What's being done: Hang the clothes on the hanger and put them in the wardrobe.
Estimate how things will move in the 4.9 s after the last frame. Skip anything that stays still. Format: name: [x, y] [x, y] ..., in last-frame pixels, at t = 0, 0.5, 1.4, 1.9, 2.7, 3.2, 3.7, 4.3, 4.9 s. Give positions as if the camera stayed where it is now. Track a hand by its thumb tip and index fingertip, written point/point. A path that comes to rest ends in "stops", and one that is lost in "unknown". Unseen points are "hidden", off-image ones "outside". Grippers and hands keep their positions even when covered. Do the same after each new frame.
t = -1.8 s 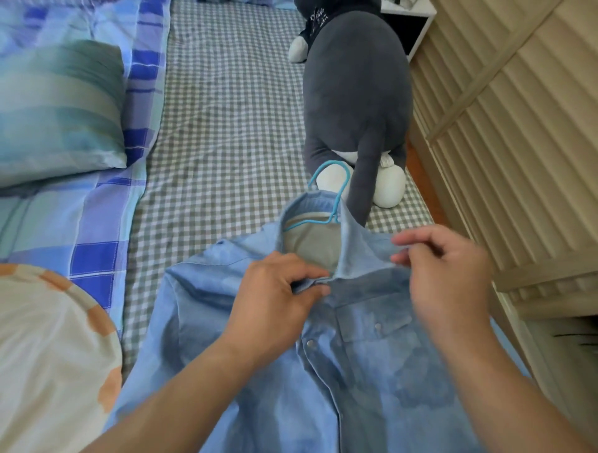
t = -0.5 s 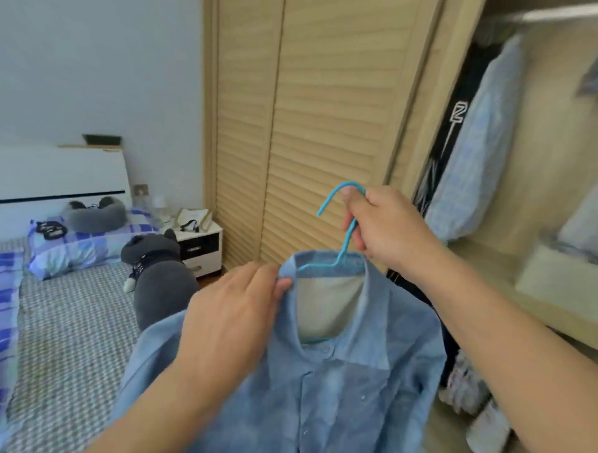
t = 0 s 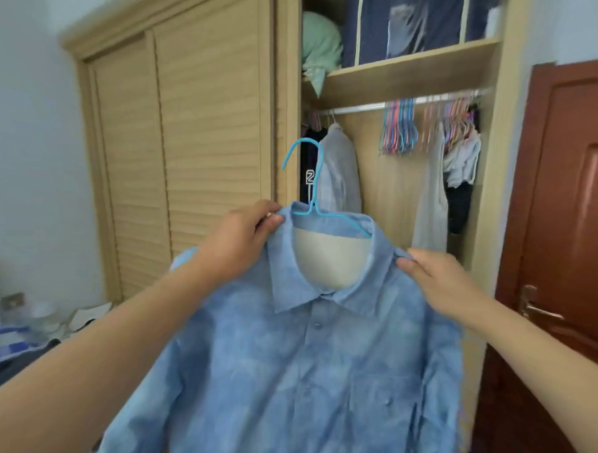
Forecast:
blue button-up shirt: [308, 374] [355, 334] [355, 265] [377, 241] [347, 183] [339, 179] [326, 184] [322, 179] [322, 179]
light blue hanger: [314, 207] [348, 203] [354, 189] [387, 175] [346, 125] [335, 131] [317, 133] stops
light blue hanger: hidden hidden hidden hidden hidden hidden hidden [361, 131] [344, 124]
left hand: [277, 217]/[282, 214] [261, 234]/[253, 248] [338, 196]/[337, 203] [358, 180]/[359, 178] [299, 172]/[293, 158] [299, 157]/[291, 142] [299, 158]/[291, 143] [299, 161]/[293, 153] [299, 160]/[293, 151]
right hand: [394, 259]/[414, 280] [437, 221]/[449, 241] [413, 235]/[408, 209] [419, 218]/[406, 202] [363, 135]/[361, 127] [348, 141]/[351, 137] [321, 146]/[324, 143] [375, 140]/[378, 134] [361, 133]/[362, 127]

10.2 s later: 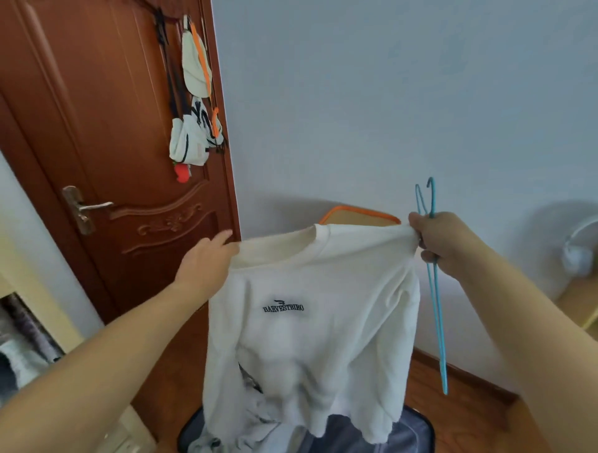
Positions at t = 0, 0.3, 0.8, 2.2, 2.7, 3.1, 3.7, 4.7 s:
light blue hanger: [432, 243] [418, 279] [391, 307] [290, 203] [159, 187] [92, 178] [185, 220] [274, 169]
white sweatshirt with small black logo: [313, 322] [296, 331] [274, 371] [250, 336] [165, 363] [151, 357] [200, 349] [277, 333]
left hand: [213, 260]/[231, 248] [190, 258]/[203, 250] [234, 265]/[255, 242] [254, 189]/[231, 198] [113, 175]/[93, 195] [46, 181]/[27, 200] [133, 212]/[102, 227] [175, 199]/[162, 217]
right hand: [409, 214]/[411, 228] [399, 250]/[400, 268] [385, 308]/[378, 303] [356, 309]/[330, 295] [300, 317]/[302, 305] [279, 309]/[281, 297] [309, 258]/[317, 254] [300, 176]/[321, 194]

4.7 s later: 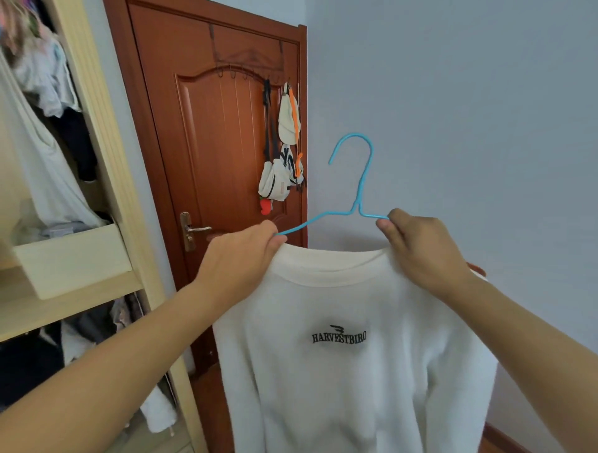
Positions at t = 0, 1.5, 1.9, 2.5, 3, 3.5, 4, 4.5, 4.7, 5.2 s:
light blue hanger: [358, 212] [136, 131] outside outside outside outside outside outside outside outside
white sweatshirt with small black logo: [346, 360] [198, 322] outside outside outside outside outside outside outside outside
left hand: [280, 231]/[267, 243] [99, 149]/[85, 170] outside outside outside outside outside outside outside outside
right hand: [381, 220]/[399, 237] [238, 250]/[204, 204] [6, 139]/outside outside outside outside outside outside outside outside

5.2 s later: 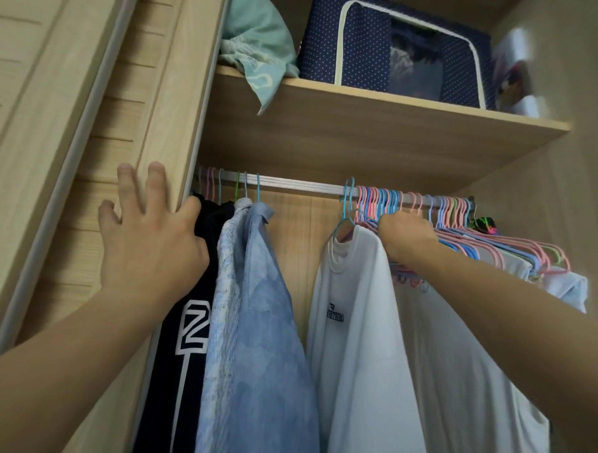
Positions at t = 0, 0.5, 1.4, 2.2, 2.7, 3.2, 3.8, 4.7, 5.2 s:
light blue hanger: [353, 211] [397, 185] hidden hidden hidden hidden hidden hidden hidden
left hand: [182, 248]/[179, 218] [195, 244]/[201, 210] unknown
right hand: [387, 235]/[390, 232] [455, 244]/[452, 240] unknown

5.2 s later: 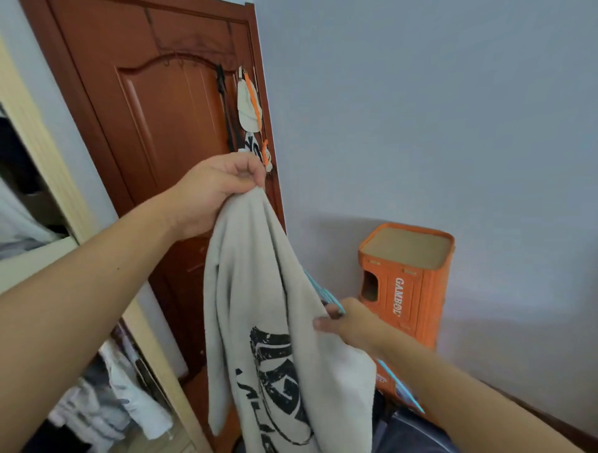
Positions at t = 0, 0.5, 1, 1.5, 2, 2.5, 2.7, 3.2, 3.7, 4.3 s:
light blue hanger: [350, 327] [376, 213] [389, 217] [440, 239] [411, 198] [401, 193] [467, 192] [520, 331] [460, 361] [406, 310]
beige hoodie with black graphic: [280, 336] [297, 335] [377, 339] [383, 344] [321, 330] [354, 334] [375, 342] [362, 363] [278, 400] [319, 363]
left hand: [254, 194]/[262, 188] [262, 270]/[267, 219] [331, 233]/[336, 248] [338, 196]/[344, 203] [292, 218]/[292, 212] [317, 355]/[322, 353] [305, 336]/[316, 330] [317, 295]/[325, 268] [280, 318]/[270, 265] [291, 300]/[296, 238]
right hand: [316, 327]/[329, 331] [343, 199]/[342, 216] [358, 208]/[362, 225] [411, 237]/[392, 229] [374, 176]/[375, 185] [360, 183]/[359, 190] [420, 181]/[419, 184] [490, 302]/[493, 311] [440, 360]/[435, 365] [386, 304]/[387, 318]

